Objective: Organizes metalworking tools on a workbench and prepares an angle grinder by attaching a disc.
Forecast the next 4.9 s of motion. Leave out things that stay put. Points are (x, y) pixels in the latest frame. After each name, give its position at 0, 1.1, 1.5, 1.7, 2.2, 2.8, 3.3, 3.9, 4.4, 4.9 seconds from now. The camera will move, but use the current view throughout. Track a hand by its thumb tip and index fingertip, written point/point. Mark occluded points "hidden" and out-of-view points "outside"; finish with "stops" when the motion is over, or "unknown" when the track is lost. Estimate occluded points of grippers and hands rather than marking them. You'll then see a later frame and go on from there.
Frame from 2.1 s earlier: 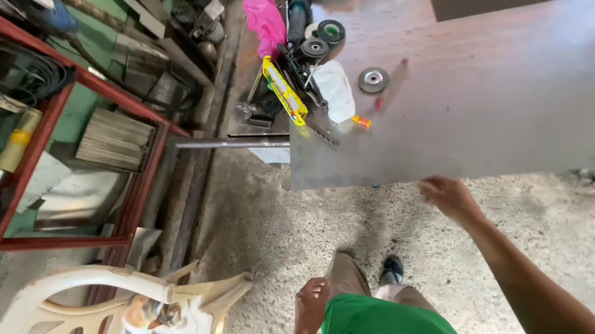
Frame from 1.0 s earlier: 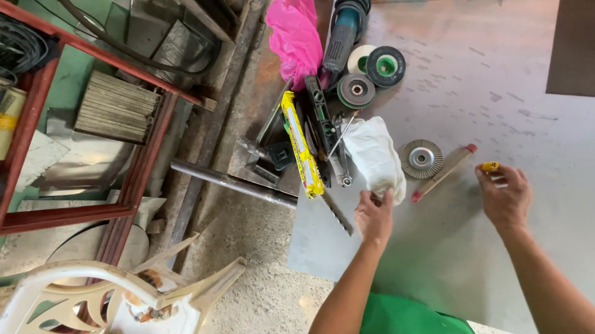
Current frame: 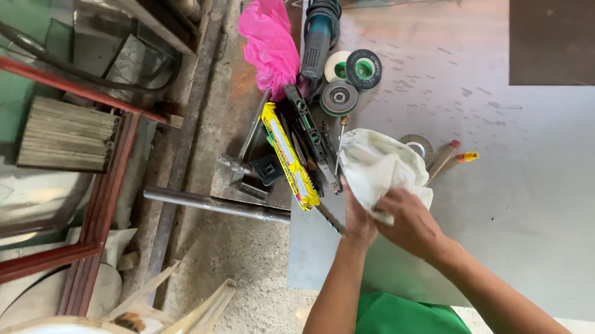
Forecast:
white plastic bag: (383, 172) (389, 204) (519, 269) (575, 276) outside outside (589, 218) outside outside outside
left hand: (341, 172)/(377, 164) (343, 229)/(332, 211) (548, 293)/(544, 228) outside (573, 270)/(585, 246) outside (510, 227)/(510, 169) (557, 228)/(558, 226) (558, 224)/(503, 191) (560, 272)/(536, 213)
right hand: (374, 224)/(377, 210) (409, 171)/(410, 155) (474, 220)/(446, 219) (532, 220)/(496, 224) outside outside (516, 242)/(528, 220) outside/(575, 231) (572, 278)/(577, 249) (579, 263)/(565, 242)

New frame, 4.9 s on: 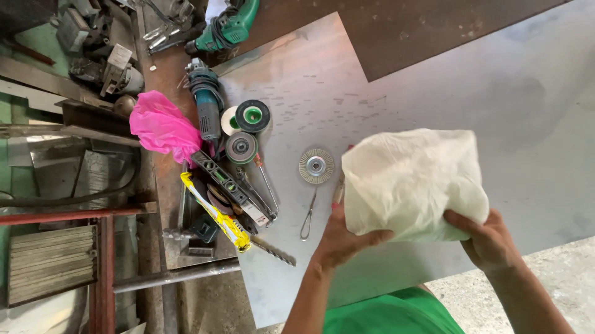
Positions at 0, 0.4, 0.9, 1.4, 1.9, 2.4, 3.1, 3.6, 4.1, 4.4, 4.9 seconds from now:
white plastic bag: (415, 184) (416, 200) (412, 208) (401, 231) (408, 220) (441, 172) hidden hidden hidden hidden hidden
yellow welding rod packet: (215, 212) (215, 212) (215, 212) (215, 212) (215, 212) (215, 212) (215, 212) (211, 207) (206, 217) (201, 232) (321, 120)
black spirit level: (223, 179) (223, 179) (223, 179) (223, 179) (223, 179) (223, 179) (223, 179) (223, 179) (272, 147) (386, 153) (374, 152)
left hand: (392, 240)/(378, 194) (392, 215)/(375, 214) (383, 219)/(349, 190) (398, 201)/(392, 174) (414, 198)/(418, 177) (431, 138)/(417, 141) (220, 223)/(215, 226) (232, 224)/(215, 216) (216, 237)/(207, 227) (214, 255)/(205, 241) (328, 142)/(322, 131)
right hand: (452, 217)/(445, 201) (440, 229)/(436, 208) (447, 219)/(451, 194) (439, 270)/(397, 237) (443, 263)/(431, 222) (467, 191)/(463, 181) (324, 180)/(323, 173) (244, 191)/(254, 180) (285, 173)/(296, 165) (388, 172)/(408, 168) (374, 181)/(389, 168)

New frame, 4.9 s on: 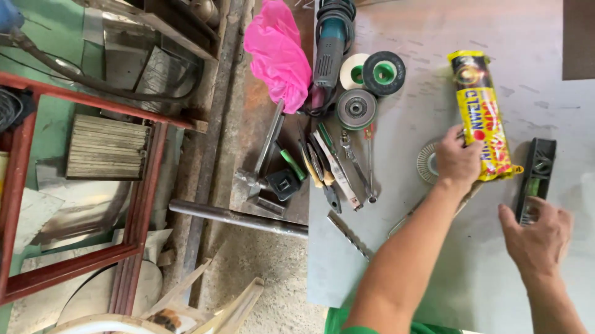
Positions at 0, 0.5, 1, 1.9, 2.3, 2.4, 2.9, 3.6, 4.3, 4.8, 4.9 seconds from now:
long brownish tube with red end: (470, 195) (477, 189) (484, 198) stops
large twist drill bit: (349, 236) (349, 236) (347, 240) (360, 235) (373, 210) (380, 213) (373, 213) (420, 216) (440, 209) (422, 203) (429, 203)
flat drill bit sleeve with red tab: (337, 171) (337, 171) (337, 171) (374, 200) (397, 211) (404, 216) (364, 164) (344, 166) (343, 175) (369, 189) (369, 188)
small red cap: (445, 220) (446, 220) (455, 225) (474, 236) stops
left hand: (477, 145)/(469, 127) (358, 187)/(357, 187) (343, 229)/(340, 235) (368, 195)/(366, 209) (405, 220)/(392, 223) (405, 221)/(394, 226) (363, 166)/(355, 183) (362, 180)/(348, 165) (314, 179)/(347, 198) (382, 185)/(391, 207) (382, 183)/(396, 206)
right hand: (506, 209)/(533, 201) (458, 201)/(472, 209) (425, 210)/(442, 214) (401, 220)/(394, 219) (400, 198)/(402, 183) (400, 179)/(398, 174) (398, 219)/(401, 205) (454, 247)/(443, 245) (463, 250)/(442, 240) (412, 239)/(402, 231) (409, 236)/(403, 226)

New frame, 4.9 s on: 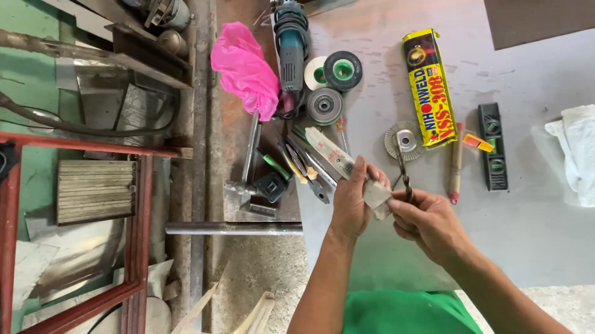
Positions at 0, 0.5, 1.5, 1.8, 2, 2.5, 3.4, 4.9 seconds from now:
large twist drill bit: (403, 169) (418, 181) (394, 193) (415, 210) (409, 214) (390, 208) hidden hidden
flat drill bit sleeve with red tab: (350, 169) (364, 185) (358, 183) (342, 174) (343, 173) (353, 180) (337, 220) (422, 179)
left hand: (359, 159)/(375, 178) (348, 161)/(372, 170) (343, 164)/(374, 173) (318, 160)/(345, 163) (318, 160)/(348, 163) (315, 172)/(364, 168) (307, 208)/(336, 206) (427, 197)/(406, 189)
right hand: (392, 203)/(385, 196) (403, 207)/(404, 204) (392, 214)/(401, 219) (425, 227)/(430, 238) (421, 230)/(429, 240) (409, 226)/(402, 232) (378, 236)/(379, 230) (446, 189)/(458, 194)

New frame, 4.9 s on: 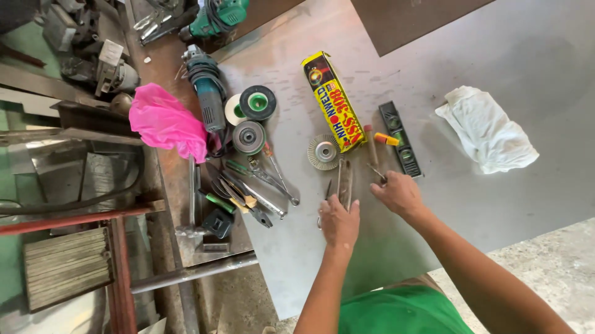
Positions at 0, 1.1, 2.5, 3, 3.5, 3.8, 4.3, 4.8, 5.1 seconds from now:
long brownish tube with red end: (374, 154) (297, 176) (283, 194) (281, 198) (292, 206) (270, 206) (266, 205) (272, 209) (246, 206)
flat drill bit sleeve with red tab: (345, 187) (343, 204) stops
thin twist drill bit: (377, 173) (403, 196) (381, 192) (341, 226) (328, 192) (332, 195) (360, 194) (367, 204) (388, 199)
left hand: (356, 202)/(338, 199) (254, 159)/(261, 168) (256, 173)/(261, 178) (257, 170)/(259, 178) (202, 168)/(238, 181) (169, 185)/(206, 192) (179, 194)/(207, 199) (175, 198)/(210, 204) (157, 208)/(189, 209)
right hand: (372, 190)/(386, 192) (397, 214)/(405, 222) (391, 205)/(387, 199) (366, 242)/(355, 229) (349, 201)/(339, 206) (355, 204)/(343, 209) (378, 207)/(368, 205) (379, 222)/(368, 219) (387, 225)/(378, 228)

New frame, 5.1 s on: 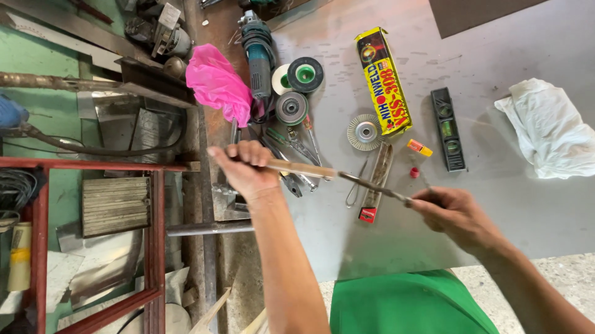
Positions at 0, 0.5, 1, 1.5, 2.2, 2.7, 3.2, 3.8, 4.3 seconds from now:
long brownish tube with red end: (284, 166) (297, 177) (307, 174) (339, 182) (367, 193) (345, 209) (366, 202) (355, 188) (346, 189)
small red cap: (415, 173) (415, 173) (415, 173) (415, 173) (415, 173) (415, 173) (414, 198) (394, 207) (363, 221)
thin twist drill bit: (425, 182) (438, 181) (431, 186) (388, 192) hidden hidden hidden hidden hidden
large twist drill bit: (374, 187) (393, 194) (388, 201) (385, 202) hidden hidden hidden hidden hidden
left hand: (206, 152)/(233, 157) (230, 151)/(250, 160) (246, 148)/(264, 156) (285, 152)/(296, 159) (305, 149)/(324, 156) (323, 180)/(339, 189) (349, 177)/(361, 184) (325, 165)/(341, 177) (336, 166)/(343, 179)
right hand: (419, 207)/(409, 209) (438, 212)/(426, 214) (427, 218)/(419, 221) (402, 208)/(398, 207) (416, 164)/(381, 174) (424, 182)/(427, 175) (414, 211)/(413, 195) (392, 216)/(394, 202) (381, 212)/(384, 206)

